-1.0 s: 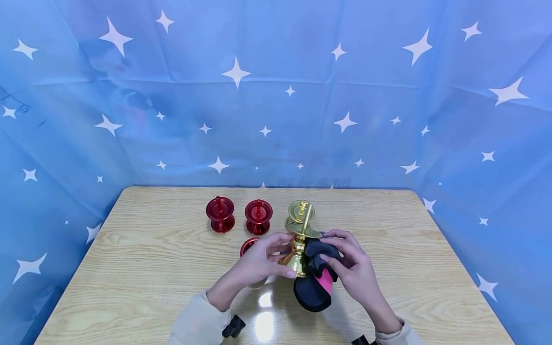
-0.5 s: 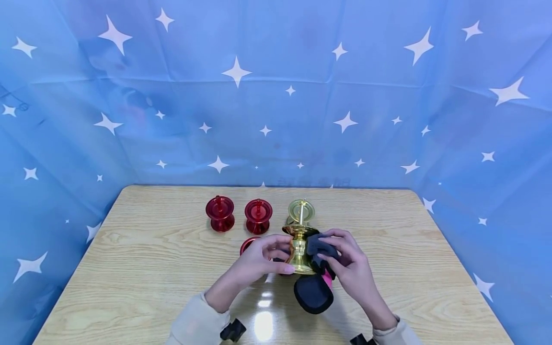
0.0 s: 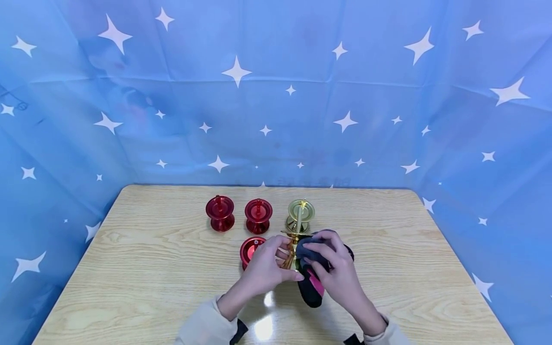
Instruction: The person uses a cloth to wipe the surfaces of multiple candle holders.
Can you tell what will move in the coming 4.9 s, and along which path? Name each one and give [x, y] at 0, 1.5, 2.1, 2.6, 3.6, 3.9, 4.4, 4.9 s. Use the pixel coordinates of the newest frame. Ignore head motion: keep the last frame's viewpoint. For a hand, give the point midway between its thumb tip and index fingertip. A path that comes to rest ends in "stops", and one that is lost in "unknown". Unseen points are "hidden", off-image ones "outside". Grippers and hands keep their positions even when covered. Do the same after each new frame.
gold candle holder: [295, 249] [294, 253] [296, 252] [296, 256] [280, 252] [232, 240] [209, 257] [210, 259]
black and pink cloth: [316, 267] [311, 275] [312, 276] [311, 277] [318, 266] [332, 256] [337, 255] [338, 256]
left hand: [305, 260] [300, 260] [300, 260] [294, 254] [281, 242] [232, 234] [209, 254] [208, 258]
right hand: [313, 254] [315, 259] [322, 256] [322, 261] [331, 256] [353, 246] [361, 246] [360, 247]

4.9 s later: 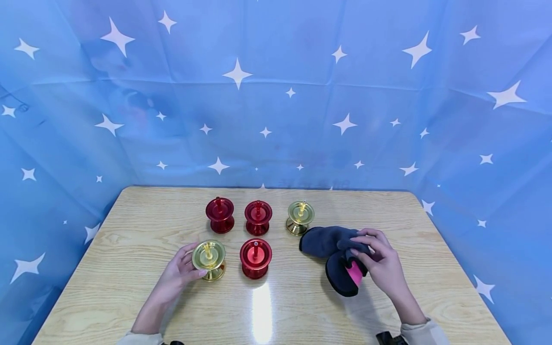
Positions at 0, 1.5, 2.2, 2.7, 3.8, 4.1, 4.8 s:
gold candle holder: [300, 218] [300, 218] [301, 217] [301, 217] [312, 231] [318, 234] [313, 241]
black and pink cloth: [338, 257] [334, 259] [335, 260] [335, 260] [346, 247] [342, 247] [331, 259]
left hand: [208, 259] [292, 211] [306, 213] [300, 214] [314, 224] [318, 227] [320, 234]
right hand: [360, 248] [347, 257] [345, 260] [346, 261] [366, 230] [354, 225] [332, 242]

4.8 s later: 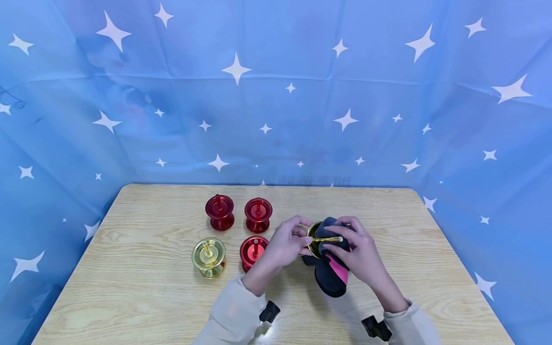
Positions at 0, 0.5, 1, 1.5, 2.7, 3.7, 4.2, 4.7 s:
gold candle holder: [313, 240] [316, 238] [315, 243] [313, 246] [314, 237] [312, 244] [314, 257] [308, 242]
black and pink cloth: [331, 257] [332, 256] [341, 258] [338, 258] [340, 252] [329, 253] [326, 245] [322, 254]
left hand: [321, 232] [321, 237] [315, 235] [318, 235] [313, 230] [315, 239] [316, 245] [313, 235]
right hand: [333, 240] [336, 239] [349, 236] [333, 247] [352, 236] [338, 250] [340, 256] [333, 250]

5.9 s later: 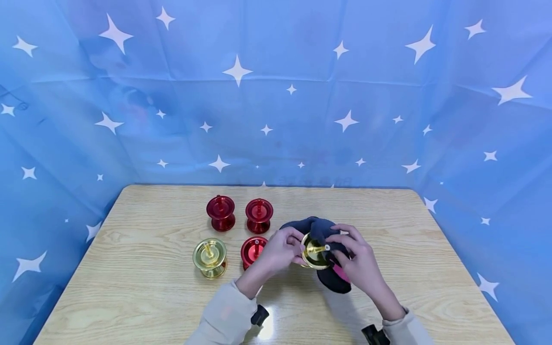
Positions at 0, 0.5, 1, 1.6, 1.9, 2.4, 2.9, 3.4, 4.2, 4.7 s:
gold candle holder: [313, 250] [312, 249] [306, 245] [305, 234] [308, 239] [312, 238] [313, 239] [316, 242] stops
black and pink cloth: [327, 251] [328, 253] [319, 261] [332, 258] [327, 262] [328, 263] [332, 262] [340, 265] [331, 270] [331, 270]
left hand: [312, 246] [313, 240] [308, 245] [300, 225] [305, 226] [313, 230] [320, 245] [320, 248] stops
right hand: [337, 248] [337, 249] [329, 253] [349, 247] [341, 249] [345, 245] [346, 242] [352, 245] [346, 250] [342, 248]

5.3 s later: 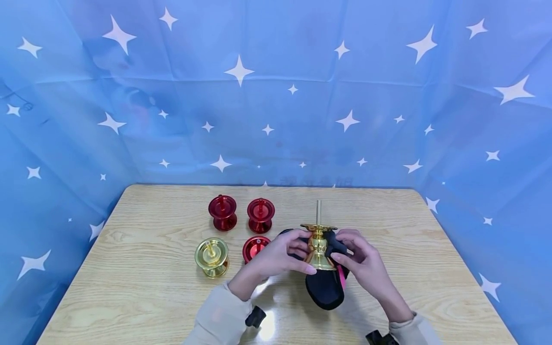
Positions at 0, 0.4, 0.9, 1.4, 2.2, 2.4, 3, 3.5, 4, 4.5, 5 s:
gold candle holder: [318, 244] [312, 242] [315, 242] [317, 241] [318, 240] [313, 242] [314, 249] [318, 250] [317, 242] [311, 229] [305, 228]
black and pink cloth: [330, 270] [332, 261] [328, 267] [326, 268] [326, 267] [329, 265] [329, 271] [340, 271] [346, 269] [364, 255] [360, 257]
left hand: [321, 251] [321, 252] [323, 248] [319, 249] [320, 245] [325, 251] [314, 248] [320, 235] [314, 230] [309, 221] [304, 223]
right hand: [341, 248] [331, 251] [340, 250] [342, 248] [342, 248] [337, 251] [341, 252] [345, 253] [353, 250] [382, 239] [376, 244]

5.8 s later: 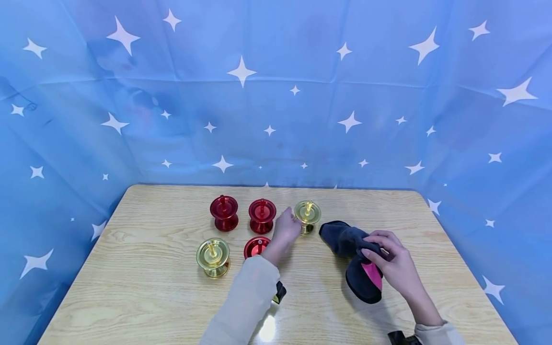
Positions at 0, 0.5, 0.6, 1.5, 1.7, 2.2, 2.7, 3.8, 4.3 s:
red candle holder: [262, 216] [262, 216] [262, 216] [262, 216] [263, 216] [265, 208] [287, 207] [313, 249] [317, 252]
black and pink cloth: [358, 258] [358, 258] [358, 258] [359, 258] [359, 258] [359, 259] [359, 257] [335, 266] [335, 273]
left hand: [302, 213] [285, 187] [276, 187] [257, 209] [259, 212] [262, 204] [286, 202] [318, 242] [320, 245]
right hand: [371, 246] [372, 246] [372, 247] [371, 248] [371, 248] [370, 247] [373, 238] [332, 248] [329, 254]

